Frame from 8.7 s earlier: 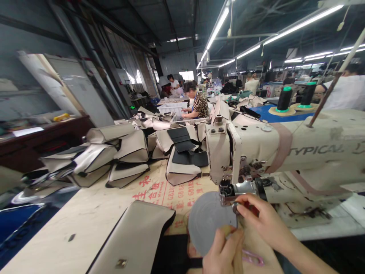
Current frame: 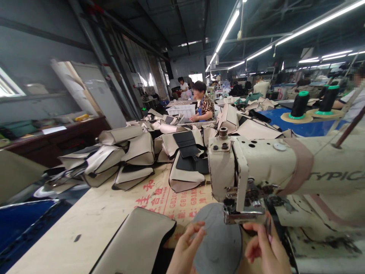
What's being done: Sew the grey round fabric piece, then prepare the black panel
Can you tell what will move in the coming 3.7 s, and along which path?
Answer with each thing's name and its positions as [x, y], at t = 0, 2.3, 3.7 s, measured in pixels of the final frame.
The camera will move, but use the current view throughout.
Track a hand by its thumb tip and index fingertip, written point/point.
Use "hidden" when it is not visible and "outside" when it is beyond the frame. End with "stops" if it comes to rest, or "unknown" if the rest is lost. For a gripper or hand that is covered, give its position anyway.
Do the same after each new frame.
left hand: [204, 231]/[205, 235] [206, 202]/[207, 209] [208, 222]/[208, 215]
right hand: [262, 227]/[256, 216] [220, 221]/[220, 209] [284, 249]/[258, 237]

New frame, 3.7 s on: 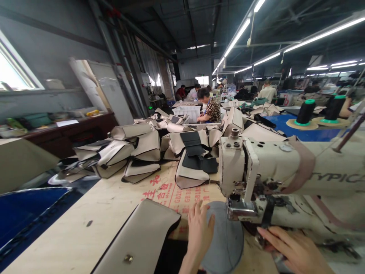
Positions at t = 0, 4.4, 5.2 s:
beige and black bag panel: [144, 243] outside [217, 265]
right hand: [283, 243]/[260, 231] outside/[186, 261] [231, 247]/[216, 233]

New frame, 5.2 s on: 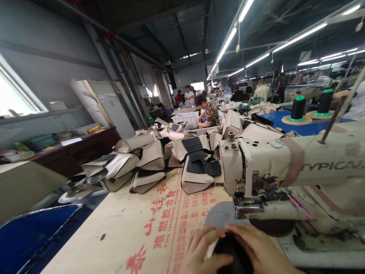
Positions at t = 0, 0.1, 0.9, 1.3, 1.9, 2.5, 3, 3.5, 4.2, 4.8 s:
beige and black bag panel: [228, 255] [230, 257] [235, 267] [237, 264] [232, 273] outside [231, 271] outside [217, 250] [219, 264]
left hand: [220, 253]/[227, 242] [223, 249]/[219, 239] [230, 266]/[236, 255] [240, 249]/[241, 257] [233, 242]/[228, 228] [230, 262]/[238, 252] [226, 242]/[232, 246] [230, 247]/[236, 244] [219, 220]/[220, 231] [230, 230]/[234, 231]
right hand: [241, 241]/[226, 230] [243, 241]/[228, 232] [238, 259]/[243, 261] [238, 265]/[246, 267] [241, 260]/[237, 251] [242, 248]/[239, 250] [233, 242]/[232, 247] [235, 240]/[236, 248] [233, 220]/[236, 236] [234, 234]/[234, 242]

